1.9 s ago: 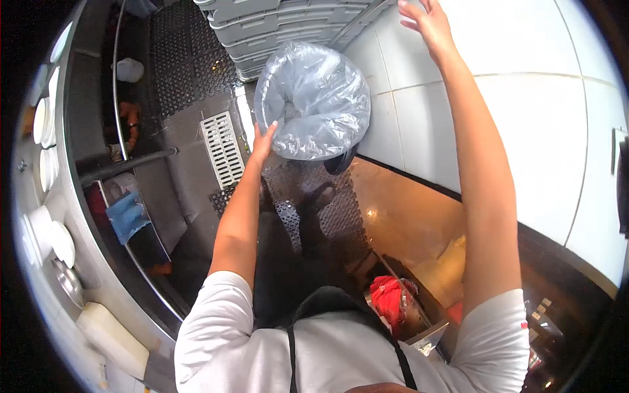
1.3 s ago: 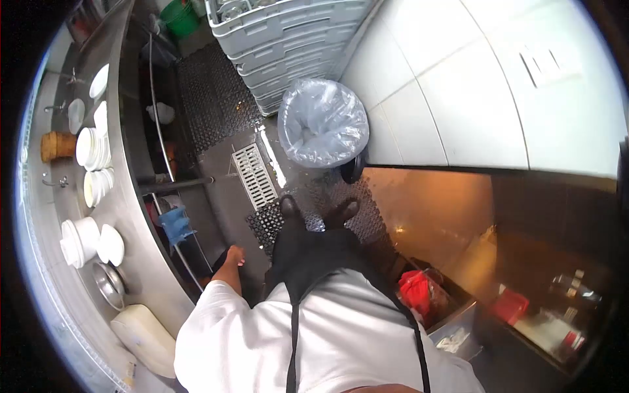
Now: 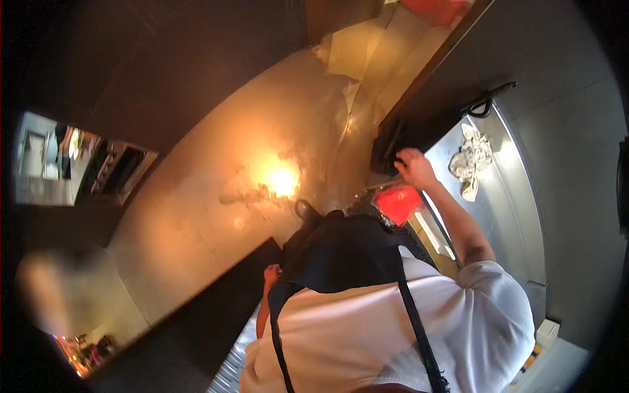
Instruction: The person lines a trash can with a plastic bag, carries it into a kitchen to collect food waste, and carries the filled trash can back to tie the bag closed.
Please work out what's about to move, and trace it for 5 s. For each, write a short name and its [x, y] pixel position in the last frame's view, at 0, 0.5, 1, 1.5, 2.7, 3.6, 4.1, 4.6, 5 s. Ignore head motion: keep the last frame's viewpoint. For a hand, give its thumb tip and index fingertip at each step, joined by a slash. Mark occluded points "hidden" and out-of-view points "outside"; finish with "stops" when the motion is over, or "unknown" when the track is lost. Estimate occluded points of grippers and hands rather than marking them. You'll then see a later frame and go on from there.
left hand: [278, 262]/[280, 265] [256, 129]/[257, 131] [289, 68]/[289, 73] outside unknown
right hand: [398, 165]/[400, 156] [399, 169]/[402, 165] outside outside outside outside outside outside outside

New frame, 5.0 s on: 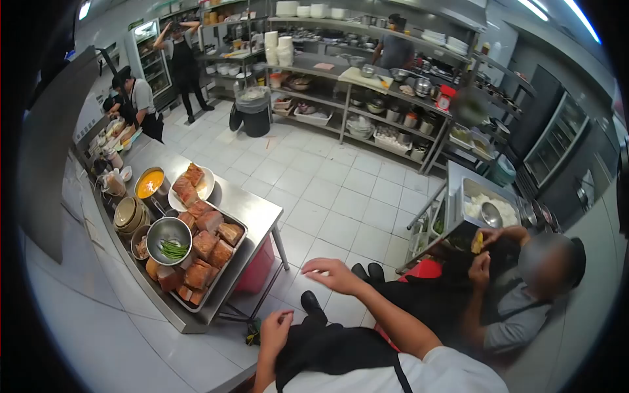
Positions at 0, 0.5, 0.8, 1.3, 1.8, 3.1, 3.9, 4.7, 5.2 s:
dark round trash can with hanging lid: [254, 113] [254, 113] [254, 113] [254, 113] [254, 113] [254, 113] [256, 114] [249, 130] [247, 146]
clear plastic bag of food waste: [253, 96] [253, 96] [253, 96] [253, 96] [253, 96] [253, 96] [254, 97] [247, 111] [249, 127]
left hand: [290, 318]/[291, 314] [331, 188]/[330, 183] [303, 172]/[302, 173] [287, 147]/[284, 150] [258, 112]/[255, 114] [193, 130]/[194, 132] [195, 104]/[195, 106] [200, 106]/[199, 108] [238, 114]/[237, 112]
right hand: [309, 276]/[306, 273] [276, 217]/[271, 213] [314, 138]/[313, 136] [310, 128]/[309, 132] [353, 156]/[353, 158] [268, 112]/[269, 115] [252, 95]/[254, 102] [241, 112]/[240, 118] [242, 128]/[243, 134]

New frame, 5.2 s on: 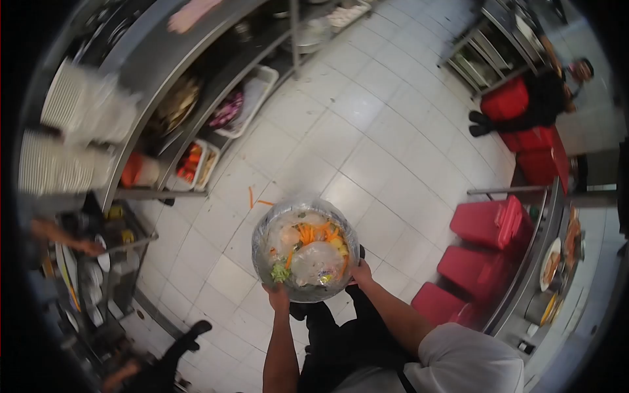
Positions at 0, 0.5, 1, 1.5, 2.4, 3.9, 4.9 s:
dark round trash can with hanging lid: [306, 252] [387, 205] [444, 178] [465, 161] [491, 171] [515, 178] [510, 185]
clear plastic bag of food waste: [307, 251] [414, 196] [473, 168] [494, 156] [516, 168] [537, 177] [531, 184]
left hand: [279, 281]/[261, 284] [385, 190]/[378, 179] [460, 132]/[454, 131] [493, 122]/[486, 121] [520, 140]/[515, 138] [540, 155]/[536, 153] [540, 167]/[538, 164]
right hand: [349, 265]/[351, 260] [438, 231]/[440, 234] [482, 197]/[478, 205] [503, 180]/[502, 187] [522, 188]/[525, 192] [540, 194]/[543, 199] [533, 199]/[533, 204]

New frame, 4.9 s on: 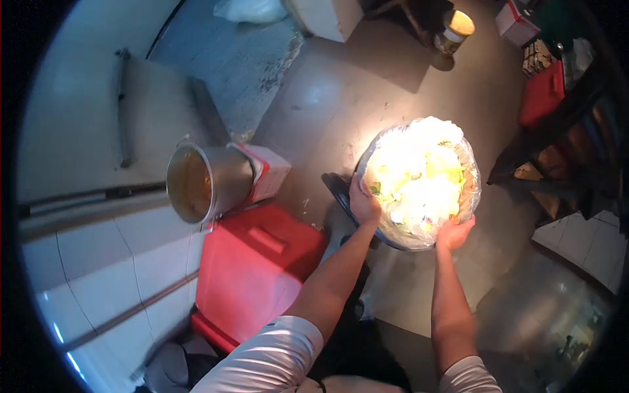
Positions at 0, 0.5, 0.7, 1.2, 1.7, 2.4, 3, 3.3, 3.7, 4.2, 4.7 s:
dark round trash can with hanging lid: [416, 186] [413, 181] [413, 179] [413, 174] [415, 157] [413, 152] [385, 141] [308, 133] [236, 141] [204, 107] [190, 95]
clear plastic bag of food waste: [418, 183] [415, 172] [417, 169] [419, 152] [424, 149] [411, 155] [389, 141] [325, 133] [249, 139] [200, 105] [178, 94]
left hand: [363, 181]/[354, 174] [352, 157]/[346, 152] [352, 149]/[347, 143] [358, 118]/[356, 112] [383, 90]/[383, 84] [394, 88]/[403, 81] [362, 100]/[369, 87] [301, 111]/[306, 95] [242, 124]/[247, 116] [192, 117]/[194, 113] [172, 111]/[176, 116]
right hand: [459, 217]/[474, 216] [448, 221]/[467, 223] [448, 223]/[466, 224] [436, 213]/[456, 225] [411, 221]/[421, 226] [382, 201]/[391, 206] [389, 185]/[398, 184] [341, 178]/[347, 170] [260, 181]/[268, 180] [202, 118]/[207, 111] [181, 88]/[185, 82]

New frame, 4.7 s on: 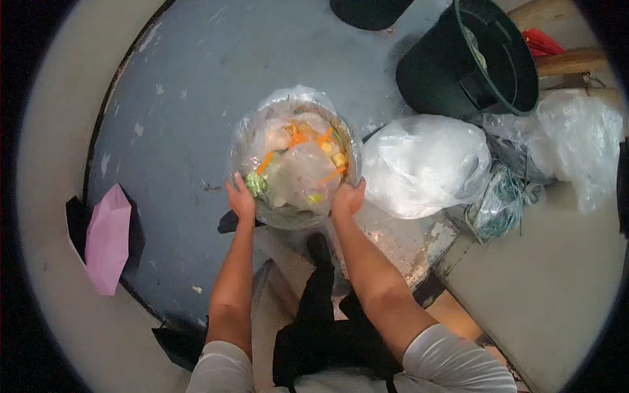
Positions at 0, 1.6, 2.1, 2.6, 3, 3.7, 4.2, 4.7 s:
dark round trash can with hanging lid: [296, 160] [275, 88] [267, 99] stops
clear plastic bag of food waste: [297, 158] [271, 91] [272, 91] [272, 88] [262, 91] [262, 89] [250, 87] [250, 105]
left hand: [237, 175]/[228, 178] [218, 147]/[225, 146] [275, 166]/[268, 163] [249, 141]/[253, 140] [204, 166]/[215, 167] [191, 136]/[199, 134] [187, 105]/[188, 107] [164, 147]/[142, 138]
right hand: [350, 186]/[364, 179] [329, 116]/[325, 117] [326, 112]/[320, 121] [311, 124]/[308, 137] [265, 84]/[270, 91] [326, 49]/[330, 59] [279, 83]/[294, 56] [351, 88]/[353, 86]

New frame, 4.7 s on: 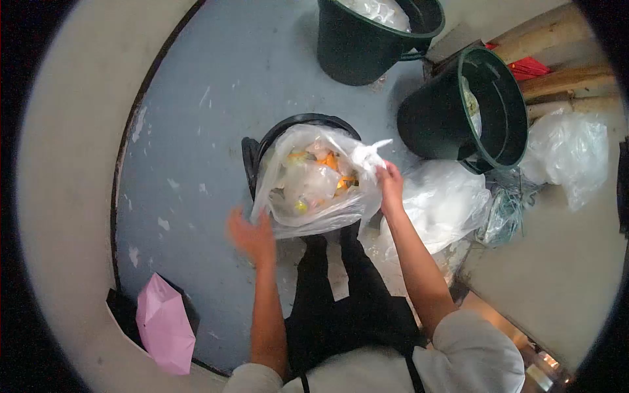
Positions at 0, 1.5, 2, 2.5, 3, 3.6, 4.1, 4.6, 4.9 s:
clear plastic bag of food waste: [314, 181] [312, 174] [315, 173] [325, 171] [326, 173] [329, 177] [330, 172] [325, 179] [320, 181]
left hand: [264, 213]/[243, 207] [262, 203]/[256, 199] [256, 180]/[255, 170] [313, 191]/[316, 181] [331, 175]/[339, 150] [327, 174]/[331, 168] [329, 177]/[332, 163] [330, 187]/[337, 173] [332, 169]/[328, 161]
right hand: [377, 167]/[377, 163] [372, 167]/[376, 154] [351, 143]/[349, 132] [310, 164]/[310, 156] [331, 170]/[331, 164] [317, 217]/[347, 197] [337, 197]/[340, 185] [342, 161]/[337, 156] [349, 174]/[361, 153]

